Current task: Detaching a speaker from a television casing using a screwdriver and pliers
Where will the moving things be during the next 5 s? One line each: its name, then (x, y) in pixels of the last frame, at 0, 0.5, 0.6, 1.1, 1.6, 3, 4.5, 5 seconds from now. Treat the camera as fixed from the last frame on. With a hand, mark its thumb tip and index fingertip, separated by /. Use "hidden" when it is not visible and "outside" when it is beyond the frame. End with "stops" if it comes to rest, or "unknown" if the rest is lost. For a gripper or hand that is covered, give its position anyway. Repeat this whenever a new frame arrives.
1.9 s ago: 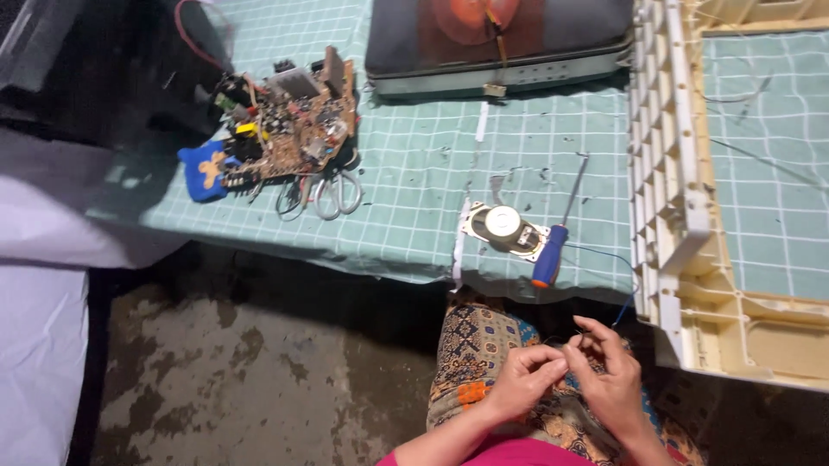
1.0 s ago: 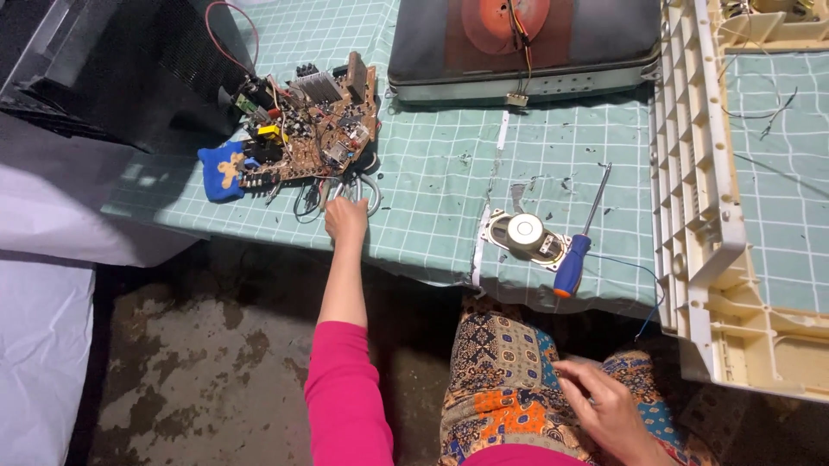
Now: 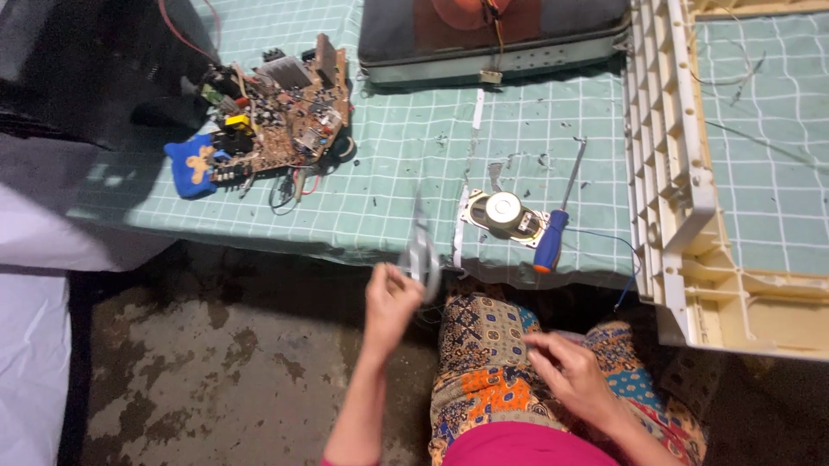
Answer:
grey-handled scissors: (420, 249) (560, 318) (565, 320) (566, 349) (563, 360) (559, 370) stops
thin wire bundle: hidden (501, 349) (508, 346) (503, 326) (502, 317) (512, 330) stops
left hand: (418, 293)/(406, 285) (535, 376)/(518, 360) (539, 379)/(523, 367) (509, 331)/(513, 344) (499, 332)/(507, 317) (516, 340)/(521, 336) stops
right hand: (532, 358)/(524, 339) (546, 353)/(547, 319) (549, 353)/(547, 318) (549, 382)/(559, 322) (541, 413)/(549, 333) (534, 411)/(539, 342) (531, 403)/(540, 340) (533, 402)/(541, 341)

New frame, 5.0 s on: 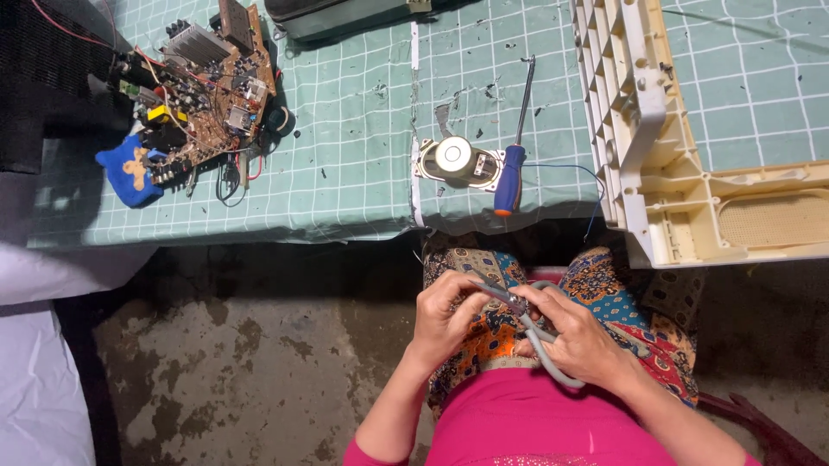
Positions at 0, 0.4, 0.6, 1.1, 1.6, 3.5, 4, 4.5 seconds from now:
grey-handled scissors: (526, 321) (526, 320) (525, 321) (525, 318) (526, 302) hidden hidden hidden
thin wire bundle: (479, 286) (477, 288) (476, 288) (475, 280) hidden hidden hidden (386, 290)
left hand: (485, 296)/(484, 286) (481, 296)/(485, 288) (481, 300)/(487, 293) (477, 288)/(481, 282) (409, 293)/(407, 288) unknown
right hand: (512, 353)/(512, 291) (512, 354)/(512, 290) (511, 355)/(511, 293) (514, 350)/(513, 288) (517, 330)/(516, 277) unknown

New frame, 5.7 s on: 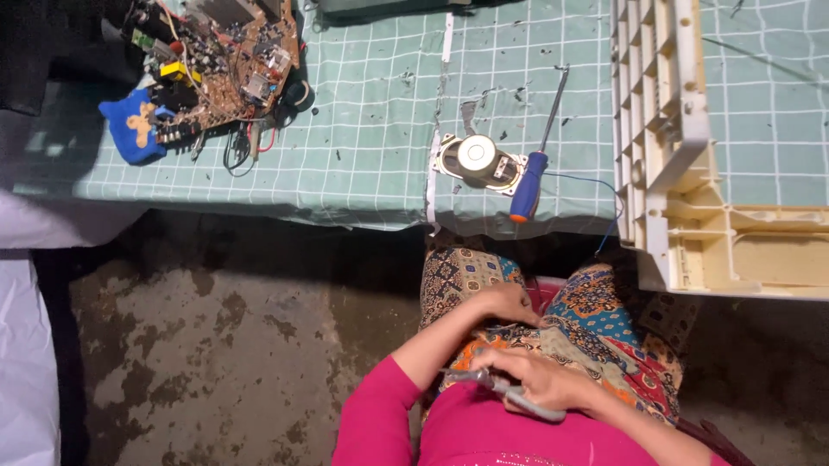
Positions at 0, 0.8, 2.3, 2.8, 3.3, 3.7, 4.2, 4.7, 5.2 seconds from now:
grey-handled scissors: (503, 388) (513, 404) (584, 325) (560, 328) stops
thin wire bundle: hidden (479, 294) (555, 332) (520, 276) (529, 289) (531, 287) stops
left hand: (536, 320)/(522, 315) (488, 271)/(492, 277) (551, 346)/(546, 353) (509, 290)/(516, 278) (523, 295)/(528, 289) (525, 295)/(527, 285) (525, 288)/(525, 284) stops
right hand: (511, 400)/(478, 373) (512, 409)/(479, 389) (556, 316)/(564, 292) (545, 375)/(541, 296) (541, 359)/(538, 297) (537, 349)/(536, 297) (536, 345)/(533, 300) (530, 339)/(539, 294) (531, 338)/(537, 296)

